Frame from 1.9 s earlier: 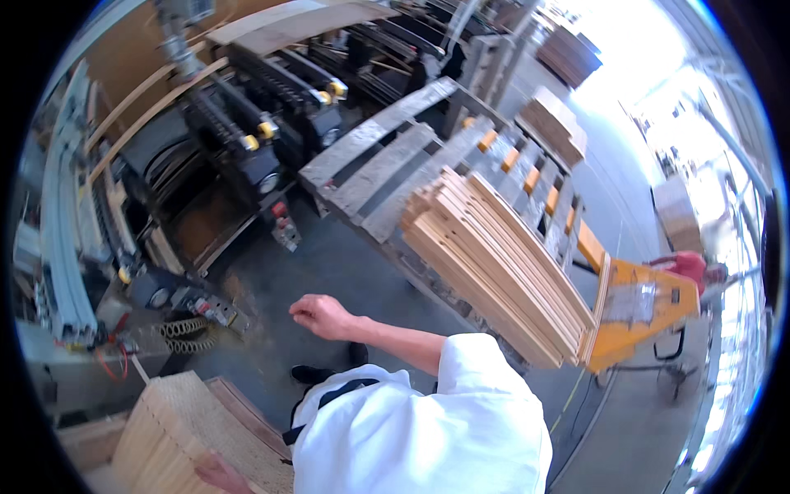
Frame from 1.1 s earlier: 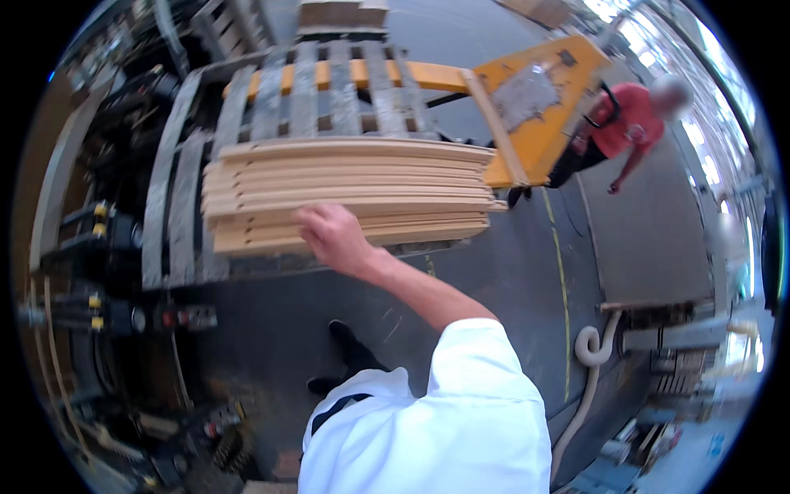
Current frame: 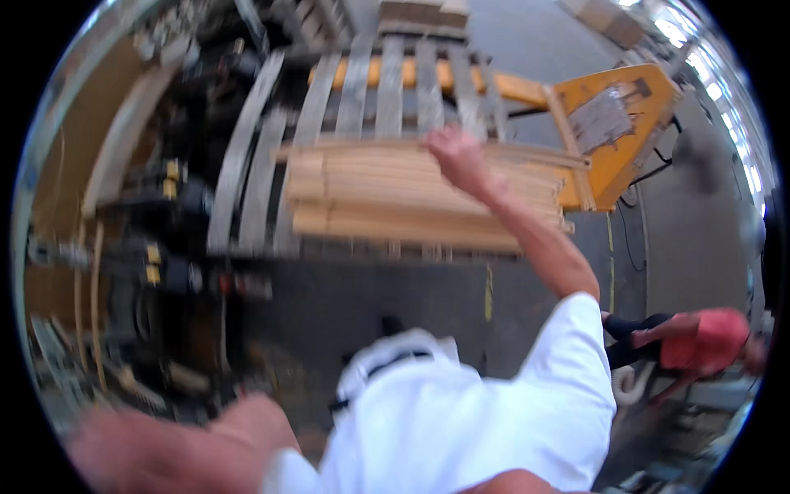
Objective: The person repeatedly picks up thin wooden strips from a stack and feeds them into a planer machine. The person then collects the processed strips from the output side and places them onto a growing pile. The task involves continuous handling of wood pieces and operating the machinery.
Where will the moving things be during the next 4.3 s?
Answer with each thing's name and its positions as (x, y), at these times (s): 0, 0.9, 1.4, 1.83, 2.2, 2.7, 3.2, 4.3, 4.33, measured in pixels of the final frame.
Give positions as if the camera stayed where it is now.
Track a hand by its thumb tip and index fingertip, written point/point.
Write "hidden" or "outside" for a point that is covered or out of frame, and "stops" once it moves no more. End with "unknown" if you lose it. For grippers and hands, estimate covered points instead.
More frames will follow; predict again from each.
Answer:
curved wooden strip: (95, 309) (95, 309) (95, 309) (103, 306) (159, 319) (197, 378) (253, 414) outside outside
curved wooden strip: (438, 147) (273, 134) (157, 228) (114, 256) (95, 298) (91, 302) (93, 308) (89, 302) (89, 302)
right hand: (439, 150)/(425, 143) (310, 141)/(293, 127) (181, 225)/(174, 212) (131, 240)/(119, 240) (102, 293)/(97, 296) (94, 298)/(94, 300) (96, 303)/(95, 304) (217, 395)/(218, 396) (223, 390)/(224, 391)

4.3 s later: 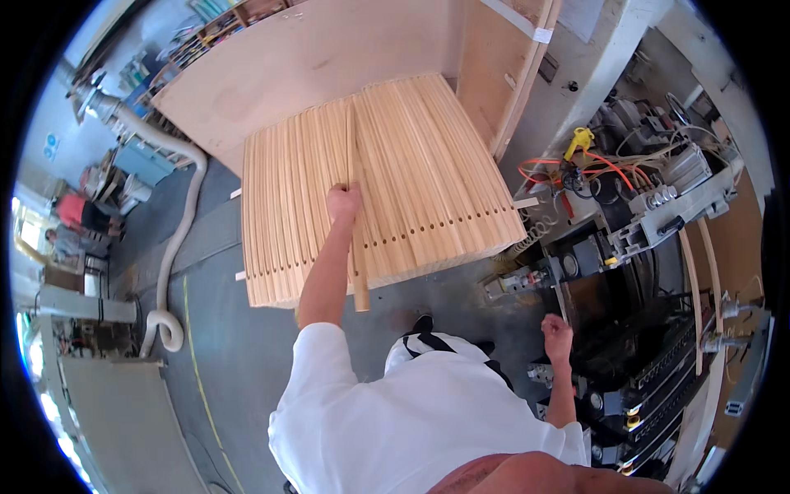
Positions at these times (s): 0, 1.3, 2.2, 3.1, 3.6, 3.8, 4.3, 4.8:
curved wooden strip: (696, 300) (696, 300) (696, 300) (620, 359) (590, 351) (568, 339) (511, 346) (429, 331)
curved wooden strip: hidden outside outside (678, 334) (687, 299) (686, 290) (684, 278) (691, 288)
left hand: (354, 182)/(350, 189) (529, 406)/(536, 395) (661, 334)/(670, 326) (614, 385)/(619, 379) (571, 357)/(577, 347) (549, 347)/(553, 334) (514, 349)/(513, 335) (419, 341)/(413, 328)
right hand: (547, 322)/(546, 319) outside outside (681, 338)/(687, 323) (688, 298)/(690, 295) (687, 289)/(688, 286) (685, 283)/(688, 278) (680, 261)/(685, 258)

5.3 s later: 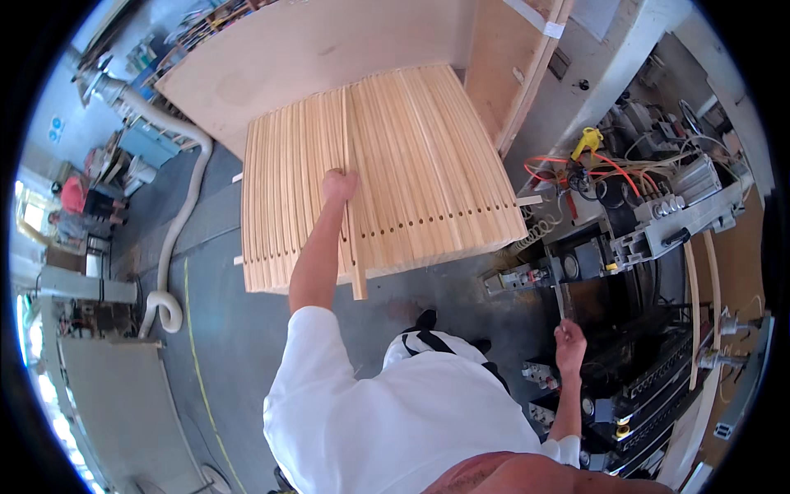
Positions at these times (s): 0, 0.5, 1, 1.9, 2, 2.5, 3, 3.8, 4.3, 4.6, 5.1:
curved wooden strip: (349, 185) (372, 165) hidden hidden hidden hidden hidden hidden hidden hidden hidden
curved wooden strip: (694, 311) (694, 311) (694, 311) (694, 311) (694, 311) (694, 316) (625, 356) (558, 326) (494, 339) (448, 349) (316, 261)
curved wooden strip: hidden hidden hidden outside outside outside (669, 386) (691, 311) (686, 281) (695, 269) (691, 327)
left hand: (354, 173)/(346, 179) (387, 155)/(375, 149) (450, 294)/(448, 264) (546, 436)/(554, 434) (570, 425)/(577, 421) (682, 318)/(696, 306) (621, 382)/(629, 374) (548, 340)/(549, 321) (505, 345)/(501, 332) (463, 351)/(455, 336) (324, 265)/(320, 264)
right hand: (558, 331)/(563, 323) (536, 380)/(540, 378) (513, 418)/(522, 411) outside outside outside (670, 392)/(678, 382) (689, 308)/(690, 308) (686, 296)/(690, 297) (706, 275)/(711, 274) (510, 325)/(509, 320)

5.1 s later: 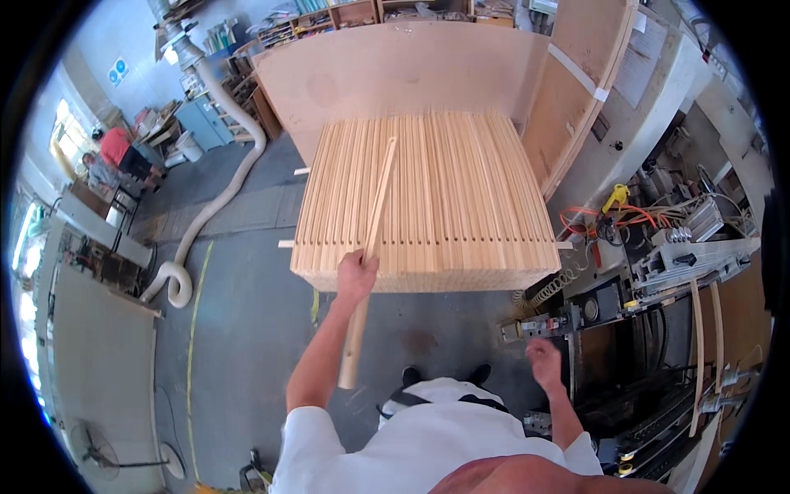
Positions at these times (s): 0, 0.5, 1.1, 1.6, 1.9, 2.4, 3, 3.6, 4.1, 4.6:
curved wooden strip: (369, 253) (429, 190) (430, 195) hidden hidden hidden hidden hidden hidden hidden
left hand: (375, 258)/(369, 259) (435, 181)/(426, 184) (447, 285)/(448, 249) (390, 289)/(391, 262) (276, 308)/(279, 301) (230, 379)/(232, 382) (178, 317)/(180, 323) (157, 281)/(161, 286) (144, 256)/(146, 261) (139, 254)/(141, 256)
right hand: (530, 350)/(530, 344) (515, 407)/(512, 407) (496, 350)/(499, 352) (436, 294)/(436, 282) (401, 318)/(407, 309) (297, 281)/(301, 281) (200, 238)/(202, 240) (190, 207)/(192, 206) (177, 205)/(179, 205) (175, 206)/(178, 204)

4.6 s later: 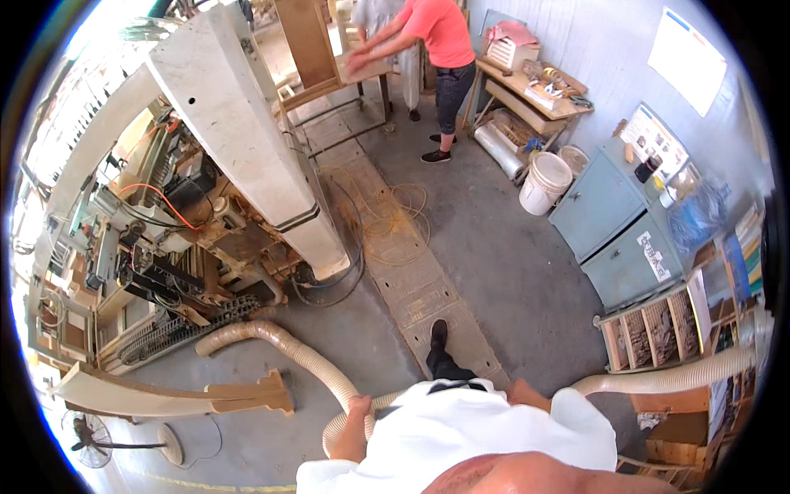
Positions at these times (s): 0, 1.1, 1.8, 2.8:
left hand: (366, 394)/(366, 397) (343, 242)/(343, 248) (360, 271)/(362, 273) (355, 241)/(358, 245)
right hand: (501, 395)/(507, 395) (480, 268)/(480, 273) (440, 182)/(444, 184) (464, 213)/(466, 214)

